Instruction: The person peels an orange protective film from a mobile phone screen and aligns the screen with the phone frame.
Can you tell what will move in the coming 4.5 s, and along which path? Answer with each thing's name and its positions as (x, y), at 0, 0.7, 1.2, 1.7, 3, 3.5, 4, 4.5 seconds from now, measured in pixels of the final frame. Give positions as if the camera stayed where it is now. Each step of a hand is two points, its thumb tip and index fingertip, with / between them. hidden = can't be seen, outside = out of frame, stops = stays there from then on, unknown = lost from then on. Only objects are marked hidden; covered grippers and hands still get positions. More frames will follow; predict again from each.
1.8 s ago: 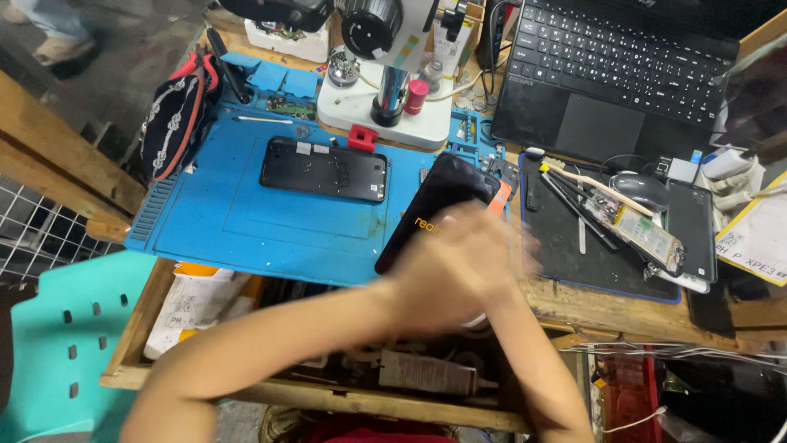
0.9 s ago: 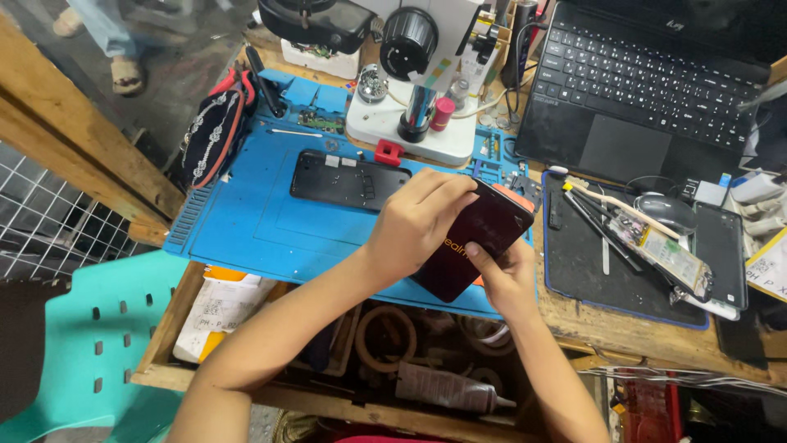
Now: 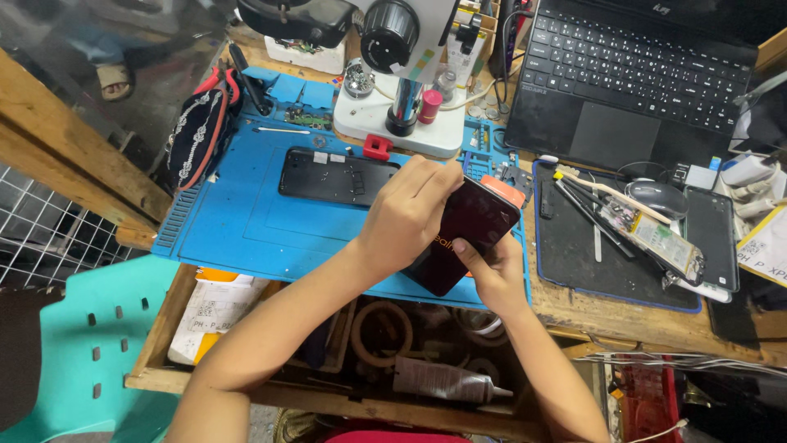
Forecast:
black realme smartphone: (457, 236) (456, 235) (457, 235) (456, 235) (430, 223) (425, 227) (430, 225) (430, 224)
thin orange plastic sheet: (507, 193) (507, 193) (507, 193) (507, 193) (481, 241) (504, 214) (522, 181) (514, 185)
left hand: (448, 189)/(458, 166) (445, 188)/(459, 162) (446, 190)/(458, 167) (446, 189)/(449, 169) (433, 225)/(447, 221) (435, 231)/(438, 231) (439, 228)/(449, 219) (441, 224)/(451, 215)
right hand: (458, 244)/(463, 219) (457, 244)/(462, 221) (457, 244)/(461, 217) (457, 244)/(460, 219) (502, 266)/(467, 206) (505, 238)/(502, 215) (520, 180)/(515, 164) (506, 183)/(504, 170)

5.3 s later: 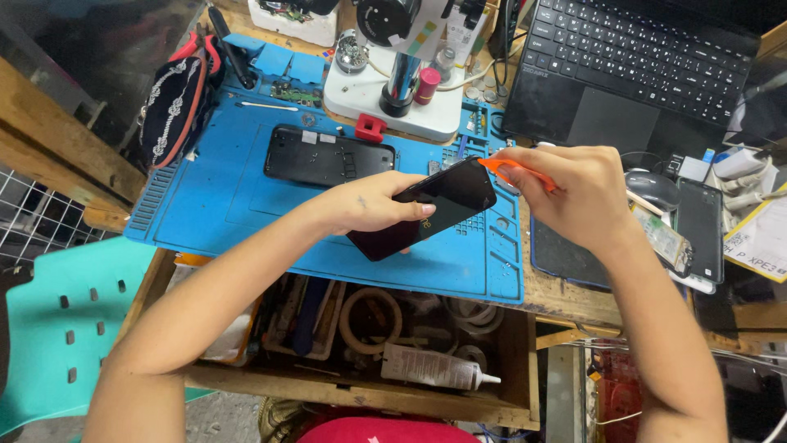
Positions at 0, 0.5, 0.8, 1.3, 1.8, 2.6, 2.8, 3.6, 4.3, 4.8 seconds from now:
thin orange plastic sheet: (525, 172) (526, 161) (525, 158) (526, 154) (525, 154) (525, 158) (526, 160) (525, 163) (525, 169) (524, 171)
left hand: (434, 211)/(445, 198) (438, 215)/(438, 213) (436, 212)/(446, 199) (436, 212)/(447, 198) (437, 216)/(446, 203) (437, 215)/(444, 207) stops
right hand: (506, 168)/(505, 152) (500, 169)/(504, 156) (495, 165)/(496, 148) (496, 163)/(490, 147) (495, 162)/(489, 149) (494, 168)/(492, 157) (493, 169)/(491, 161) (492, 169)/(495, 160) (493, 172)/(491, 168) (493, 174)/(491, 174)

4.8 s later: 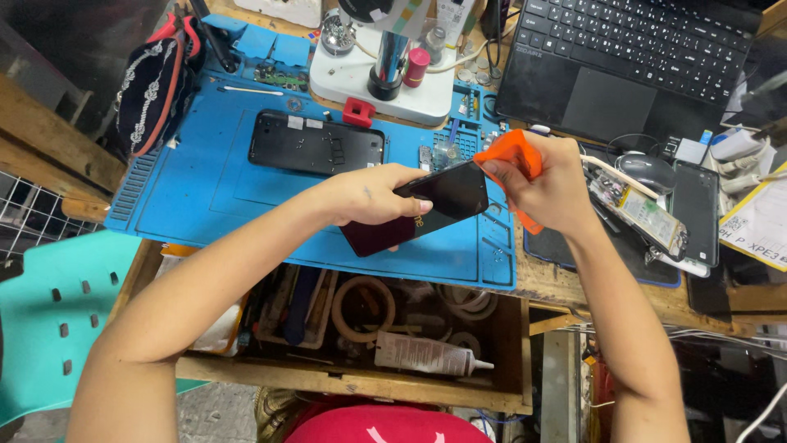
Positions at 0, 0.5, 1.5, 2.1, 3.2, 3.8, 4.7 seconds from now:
thin orange plastic sheet: (519, 158) (515, 163) (507, 174) (509, 166) (509, 161) (507, 161) (494, 159)
right hand: (487, 161)/(485, 161) (483, 167)/(482, 167) (486, 175)/(491, 170) (496, 177)/(479, 166) (500, 178)/(477, 161) (503, 175)/(474, 162) (496, 173)/(458, 166)

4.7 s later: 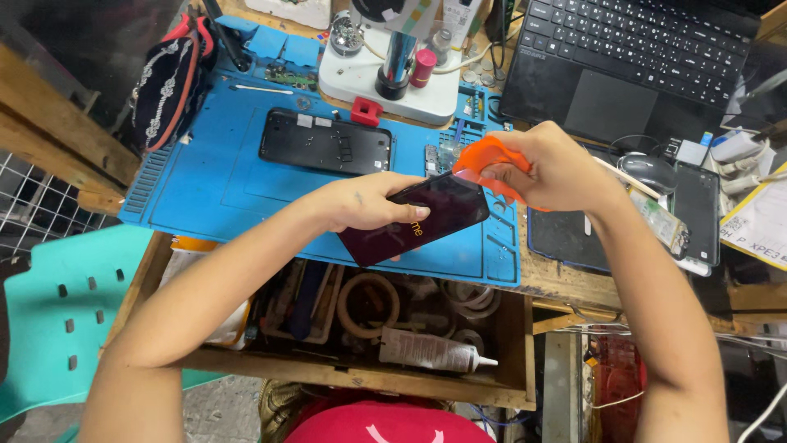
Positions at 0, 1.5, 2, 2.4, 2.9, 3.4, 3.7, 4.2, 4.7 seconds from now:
black realme smartphone: (414, 219) (451, 192) (450, 191) (451, 188) (456, 190) (462, 194) (459, 194) (446, 195) (448, 198)
thin orange plastic sheet: (499, 159) (529, 146) (525, 141) (515, 129) (521, 135) (527, 143) (519, 140) (516, 142) (519, 150)
left hand: (430, 215)/(437, 203) (457, 194)/(470, 168) (455, 193)/(468, 164) (454, 191)/(468, 161) (456, 195)/(472, 161) (463, 198)/(477, 169) (465, 196)/(473, 157) (458, 154)/(470, 172) (473, 151)/(470, 204)
right hand: (501, 172)/(464, 165) (552, 155)/(523, 139) (531, 151)/(520, 137) (515, 140)/(519, 123) (521, 154)/(492, 136) (523, 164)/(484, 143) (506, 158)/(478, 137) (515, 156)/(479, 148) (518, 160)/(483, 160)

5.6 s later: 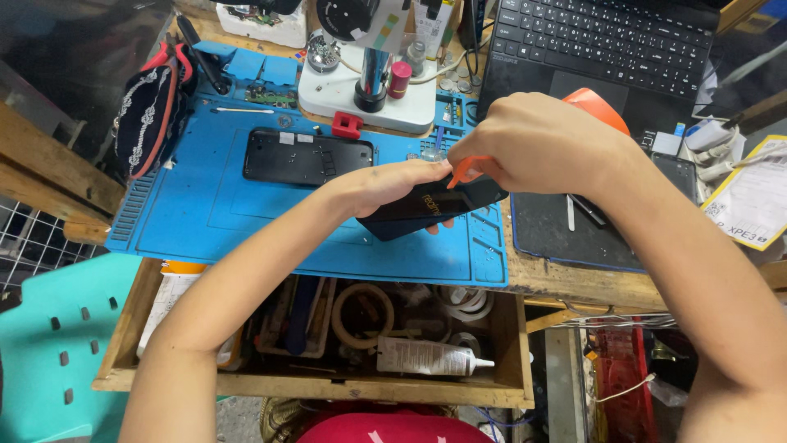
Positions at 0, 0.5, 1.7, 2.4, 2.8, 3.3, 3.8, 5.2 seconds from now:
thin orange plastic sheet: (477, 164) (477, 166) (502, 138) (497, 143) (498, 147) (497, 147) (485, 143) (488, 140)
left hand: (450, 161)/(456, 200) (451, 163)/(457, 203) (436, 151)/(449, 202) (436, 148)/(447, 202) (435, 149)/(447, 202) (434, 150)/(448, 206) (429, 145)/(445, 201) (427, 144)/(446, 199)
right hand: (483, 170)/(458, 169) (483, 173)/(453, 171) (513, 154)/(475, 137) (503, 152)/(470, 140) (503, 157)/(484, 147) (509, 164)/(488, 140) (504, 160)/(497, 139) (498, 162)/(498, 140)

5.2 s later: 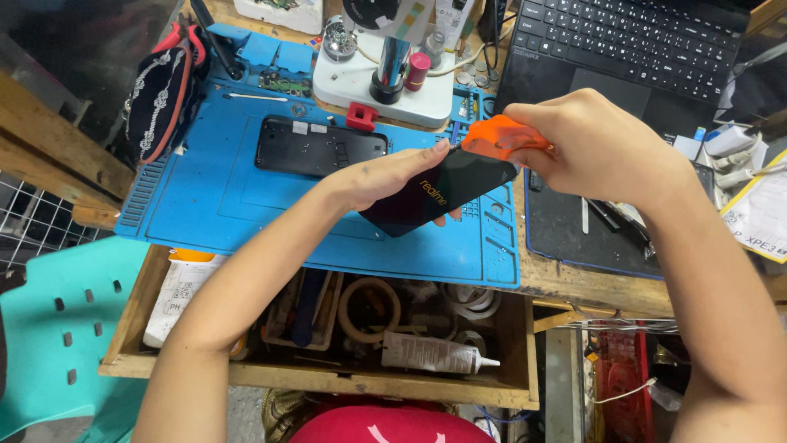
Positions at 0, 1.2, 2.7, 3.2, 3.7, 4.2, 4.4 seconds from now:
thin orange plastic sheet: (510, 137) (632, 94) (617, 113) (610, 115) (606, 117) (600, 122) (600, 122)
left hand: (446, 138)/(461, 196) (449, 131)/(468, 186) (441, 109)/(489, 172) stops
right hand: (519, 159)/(520, 137) (520, 145)/(497, 127) (516, 162)/(493, 141) (512, 160)/(499, 143) (512, 160)/(509, 150) (501, 167)/(506, 156) (501, 164)/(489, 140)

